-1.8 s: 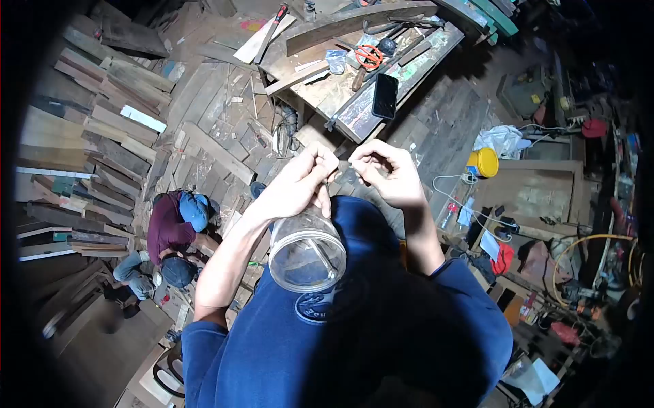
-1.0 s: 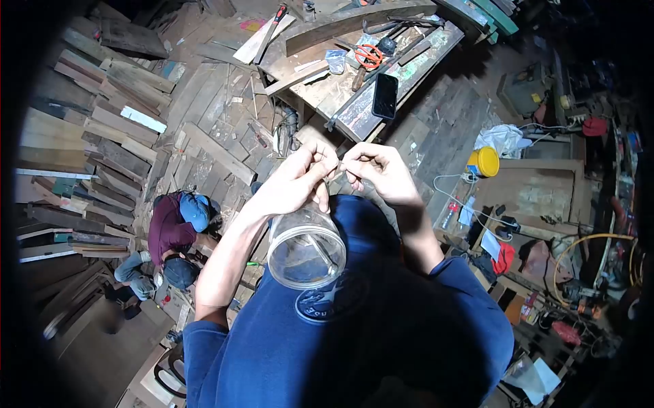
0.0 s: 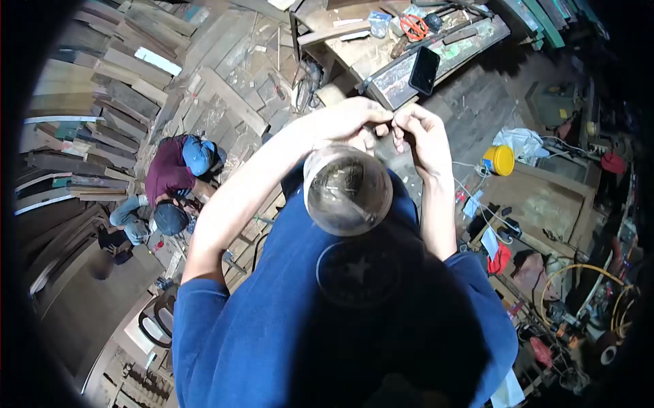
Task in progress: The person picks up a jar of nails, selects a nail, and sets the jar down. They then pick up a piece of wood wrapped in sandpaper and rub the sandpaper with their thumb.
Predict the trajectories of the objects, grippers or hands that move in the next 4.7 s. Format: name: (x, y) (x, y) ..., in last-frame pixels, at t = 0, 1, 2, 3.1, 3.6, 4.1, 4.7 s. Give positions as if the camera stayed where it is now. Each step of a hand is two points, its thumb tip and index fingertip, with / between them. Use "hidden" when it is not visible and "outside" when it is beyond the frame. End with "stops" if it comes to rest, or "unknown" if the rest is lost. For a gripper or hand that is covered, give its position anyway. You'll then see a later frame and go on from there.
clear plastic jar of nails: (346, 189) (343, 196) (350, 186) (353, 190) (345, 204) (353, 180) (365, 162)
left hand: (385, 118)/(385, 130) (386, 118)/(383, 135) (393, 106)/(391, 118) (369, 93)/(376, 106) (352, 91)/(355, 106) (326, 93)/(326, 109) (343, 155)/(312, 163)
right hand: (400, 117)/(395, 123) (395, 123)/(391, 129) (398, 178)/(401, 168) (370, 173)/(355, 154) (378, 202)/(346, 148) (384, 175)/(364, 125) (392, 148)/(377, 109)

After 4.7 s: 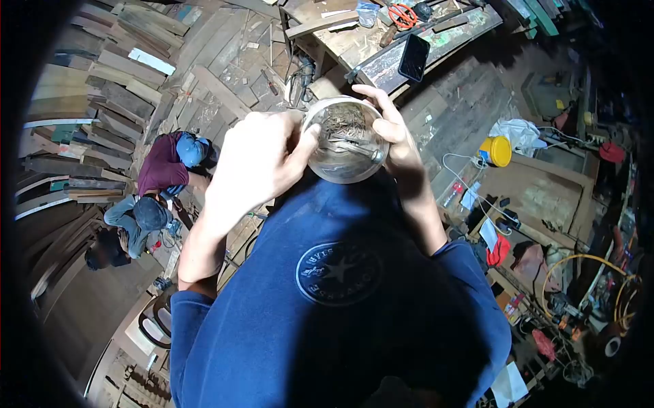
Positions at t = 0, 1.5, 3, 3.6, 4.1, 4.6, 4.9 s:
clear plastic jar of nails: (344, 139) (355, 118) (353, 35) stops
left hand: (319, 130)/(288, 140) (333, 107)/(313, 114) (339, 25)/(329, 26) (357, 47)/(353, 42) (334, 66)/(330, 64) (320, 73)/(318, 72) (317, 76)/(313, 74)
right hand: (373, 123)/(359, 88) (382, 83)/(352, 86) (385, 96)/(393, 91) (381, 76)/(389, 67) (379, 70)/(394, 67) (375, 71)/(387, 74) (375, 70)/(385, 71)

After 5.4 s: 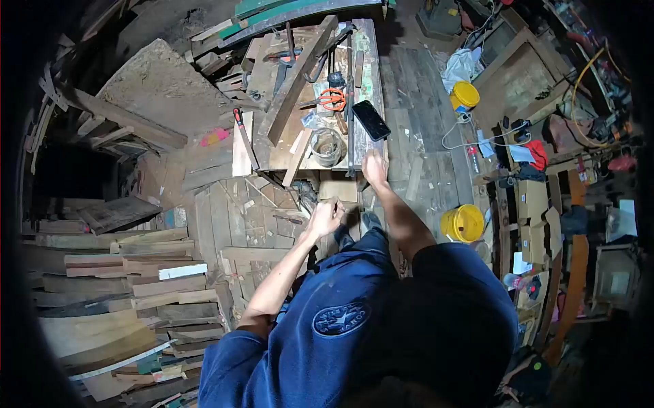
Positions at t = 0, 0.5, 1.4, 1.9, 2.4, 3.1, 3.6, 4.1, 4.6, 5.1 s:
wood block wrapped in red sandpaper: (297, 157) (297, 157) (296, 153) (300, 155) (298, 151) (301, 152) (287, 155) (302, 162) (357, 200) (388, 212)
left hand: (341, 205)/(339, 206) (339, 209)/(338, 208) (295, 152)/(279, 145) (306, 155)/(295, 139) (311, 158)/(290, 135) (303, 149)/(303, 140) (284, 146)/(286, 139) (290, 147)/(284, 130) (351, 191)/(346, 169) (382, 227)/(379, 204)
right hand: (366, 158)/(369, 156) (368, 160)/(368, 157) (373, 174)/(367, 171) (391, 210)/(385, 205) (395, 215)/(389, 212) (396, 224)/(391, 221) (399, 218)/(395, 216) (391, 168)/(388, 164) (413, 180)/(405, 171) (434, 199)/(426, 191)

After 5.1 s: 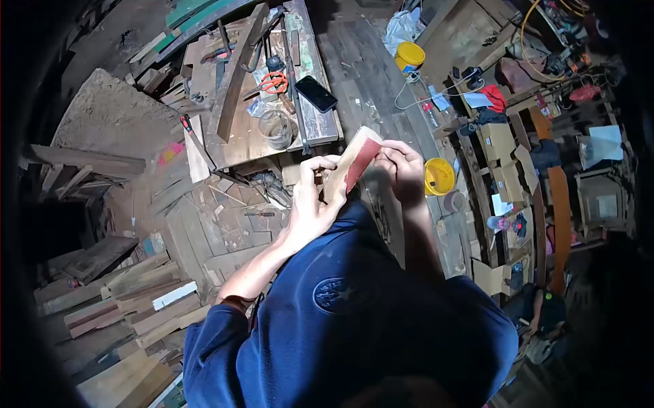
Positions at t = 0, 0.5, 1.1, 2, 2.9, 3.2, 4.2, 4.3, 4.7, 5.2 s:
wood block wrapped in red sandpaper: (346, 172) (336, 186) (339, 190) (341, 196) (264, 198) (261, 194) (349, 169) (373, 174) (436, 202) (482, 227)
left hand: (341, 186)/(331, 163) (329, 173)/(336, 157) (340, 180)/(341, 160) (351, 199)/(330, 172) (271, 197)/(245, 183) (267, 193)/(244, 180) (351, 199)/(330, 153) (377, 208)/(354, 153) (436, 188)/(440, 204) (489, 224)/(485, 228)
right hand: (390, 149)/(381, 143) (382, 144)/(372, 140) (382, 156)/(373, 152) (384, 151)/(374, 146) (324, 120)/(324, 111) (323, 120)/(321, 112) (358, 163)/(351, 151) (385, 168)/(374, 155) (462, 187)/(459, 179) (508, 235)/(507, 230)

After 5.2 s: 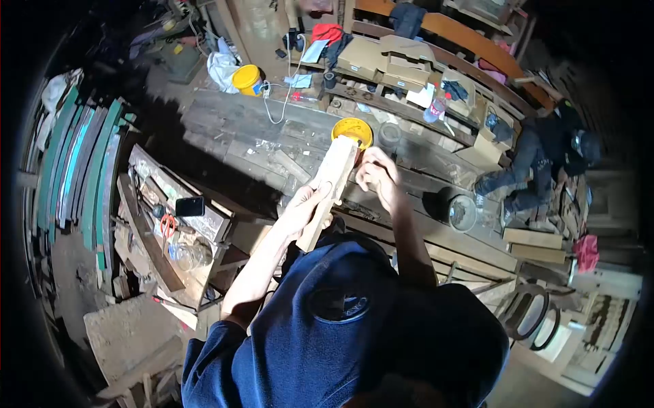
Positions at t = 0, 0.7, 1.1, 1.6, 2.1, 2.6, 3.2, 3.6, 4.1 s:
wood block wrapped in red sandpaper: (328, 192) (348, 183) (344, 183) (337, 188) (334, 196) (340, 203) (347, 209) (346, 208) (342, 208)
left hand: (326, 185)/(337, 185) (348, 191)/(343, 171) (344, 188)/(335, 161) (340, 172)/(341, 195) (337, 180)/(336, 202) (346, 186)/(343, 208) (343, 188)/(361, 211) (341, 190)/(357, 214) (341, 191)/(355, 214)
right hand: (365, 164)/(361, 160) (381, 165)/(372, 171) (368, 157)/(361, 169) (364, 154)/(356, 164) (354, 165)/(352, 171) (363, 174)/(362, 180) (386, 177)/(382, 172) (377, 177)/(375, 167) (372, 185)/(367, 164)

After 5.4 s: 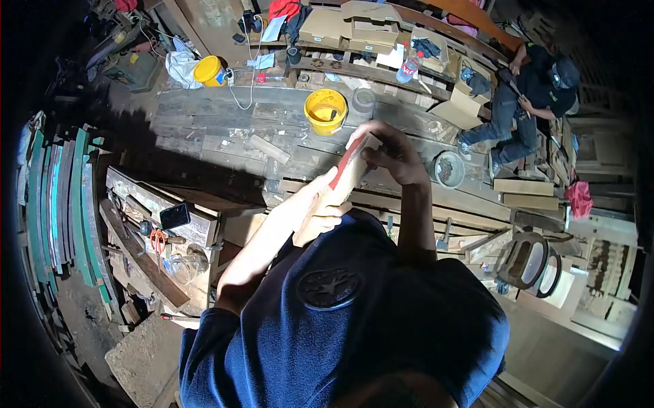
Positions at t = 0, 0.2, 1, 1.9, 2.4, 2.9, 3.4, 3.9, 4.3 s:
wood block wrapped in red sandpaper: (336, 188) (335, 187) (339, 196) (338, 201) (334, 197) (332, 191) (337, 187) (316, 188) (318, 193)
left hand: (329, 167)/(347, 193) (331, 170)/(347, 194) (314, 159)/(345, 201) (340, 173)/(359, 194) (344, 173)/(354, 189) (347, 171)/(355, 177) (335, 159)/(351, 174) (300, 167)/(329, 176) (302, 174)/(328, 186)
right hand: (365, 157)/(357, 135) (364, 157)/(357, 133) (373, 163)/(368, 143) (372, 162)/(357, 137) (353, 152)/(354, 153) (351, 151)/(350, 151) (350, 141)/(353, 152) (347, 142)/(331, 131) (320, 162)/(311, 156)

